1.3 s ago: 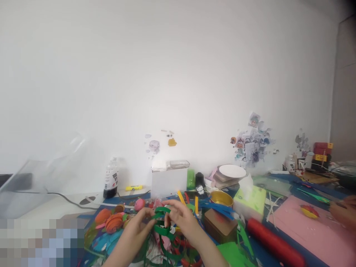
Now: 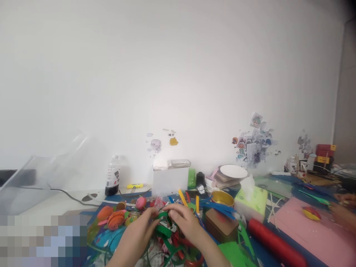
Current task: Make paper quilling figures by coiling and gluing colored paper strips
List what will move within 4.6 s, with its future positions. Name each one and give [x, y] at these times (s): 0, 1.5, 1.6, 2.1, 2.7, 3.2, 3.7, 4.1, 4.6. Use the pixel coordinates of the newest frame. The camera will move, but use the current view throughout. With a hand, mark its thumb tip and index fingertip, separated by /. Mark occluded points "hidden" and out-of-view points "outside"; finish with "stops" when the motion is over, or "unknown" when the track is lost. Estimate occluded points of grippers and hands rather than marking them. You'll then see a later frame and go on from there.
green paper strip coil with red center: [162, 217] [158, 222] [159, 222] [158, 214] [158, 213] [158, 220] [157, 220] stops
left hand: [157, 220]/[158, 218] [160, 217]/[161, 219] [159, 218]/[161, 218] [157, 214]/[158, 207] [155, 215]/[159, 213] [155, 216]/[159, 210] [154, 215]/[155, 215] [156, 210]/[153, 216] [157, 209]/[158, 213]
right hand: [170, 211]/[161, 212] [161, 221]/[156, 218] [160, 220]/[157, 216] [163, 213]/[161, 216] [162, 212]/[163, 216] [161, 225]/[160, 223] [163, 215]/[162, 211] [164, 215]/[158, 203] [160, 219]/[154, 206]

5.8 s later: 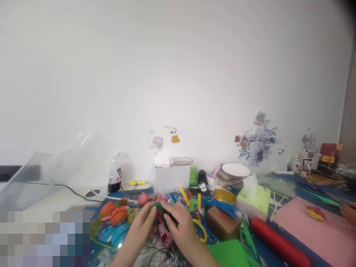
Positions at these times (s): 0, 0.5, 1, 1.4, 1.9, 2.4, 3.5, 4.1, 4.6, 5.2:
green paper strip coil with red center: [159, 212] [159, 210] [161, 207] [157, 214] [158, 211] [161, 214] [154, 210] [147, 205] [143, 201] [145, 205]
left hand: [160, 205]/[160, 203] [157, 204]/[161, 202] [159, 206]/[162, 208] [161, 210]/[160, 211] [158, 205]/[160, 206] [154, 209]/[160, 206] [154, 202]/[157, 206] [147, 197]/[149, 197] [140, 194]/[143, 199] [144, 197]/[149, 198]
right hand: [165, 215]/[158, 204] [173, 205]/[167, 203] [170, 209]/[166, 209] [165, 215]/[159, 213] [167, 213]/[161, 205] [167, 215]/[164, 202] [172, 211]/[166, 207] [171, 214]/[169, 209] [173, 205]/[173, 205] [168, 221]/[162, 208]

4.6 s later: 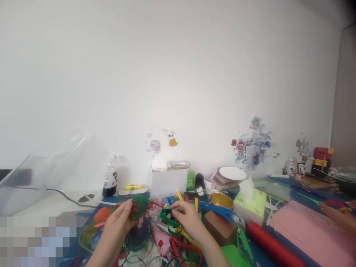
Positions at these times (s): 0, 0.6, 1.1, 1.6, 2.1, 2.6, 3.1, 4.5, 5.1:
green paper strip coil with red center: [139, 206] [141, 210] [123, 206] [126, 205] [132, 207] [154, 222] [151, 224] [153, 228] [155, 228]
left hand: [136, 199]/[139, 203] [140, 201]/[145, 203] [122, 202]/[128, 202] [128, 199]/[132, 201] [133, 198]/[138, 203] [154, 211]/[154, 207] [154, 212]/[157, 208] [155, 213]/[158, 209] [158, 214]/[162, 210]
right hand: [170, 209]/[169, 210] [164, 227]/[158, 213] [168, 230]/[161, 234] [152, 236]/[156, 241] [149, 242]/[156, 244] [166, 210]/[164, 223] [160, 216]/[158, 211] [170, 218]/[165, 216] [172, 219]/[168, 221]

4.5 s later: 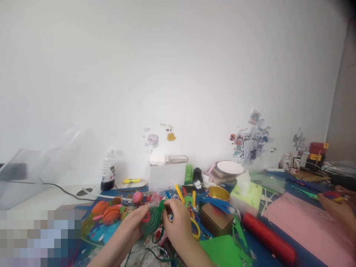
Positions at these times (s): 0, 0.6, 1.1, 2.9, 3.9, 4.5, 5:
green paper strip coil with red center: [151, 220] [152, 221] [151, 219] [154, 216] [158, 229] stops
red and yellow quilled figure: [334, 197] [334, 197] [334, 197] [229, 197] [145, 206] [157, 204] [156, 205]
left hand: [152, 207]/[155, 202] [155, 207]/[159, 204] [153, 207]/[159, 202] [151, 207]/[153, 206] [161, 224]/[161, 233] stops
right hand: [168, 211]/[163, 209] [170, 212]/[166, 214] [166, 212]/[159, 207] [223, 199]/[221, 194] [151, 197]/[155, 211] [155, 215]/[168, 210] [157, 203]/[169, 212]

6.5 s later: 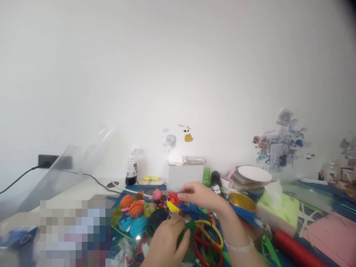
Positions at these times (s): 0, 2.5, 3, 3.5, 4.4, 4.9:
green paper strip coil with red center: [184, 234] hidden [193, 234] [177, 216] [179, 227] [179, 231]
red and yellow quilled figure: [175, 202] [147, 199] [151, 197] stops
right hand: [177, 196]/[180, 201] [148, 197]/[151, 197] [174, 176]/[173, 182] [185, 210]/[176, 206] [187, 221]/[181, 220] [151, 206]/[153, 188]

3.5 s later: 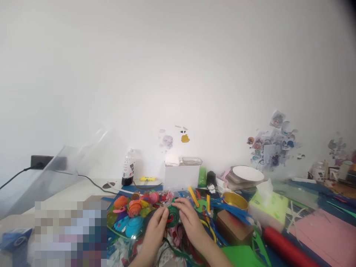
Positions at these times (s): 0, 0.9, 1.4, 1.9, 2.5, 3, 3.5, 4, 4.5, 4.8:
green paper strip coil with red center: [172, 216] [173, 226] [174, 230] [175, 235] [175, 234] [171, 228] [171, 220] [171, 215] [165, 208] [165, 210]
left hand: [171, 208]/[173, 213] [174, 214]/[175, 223] unknown
right hand: [180, 210]/[171, 206] [181, 220]/[176, 220] [147, 207]/[149, 189] [148, 203]/[144, 186] [153, 207]/[145, 188] [169, 210]/[166, 216] [176, 216]/[175, 219] [178, 208]/[178, 214] [177, 211]/[174, 209] [172, 218]/[168, 201]

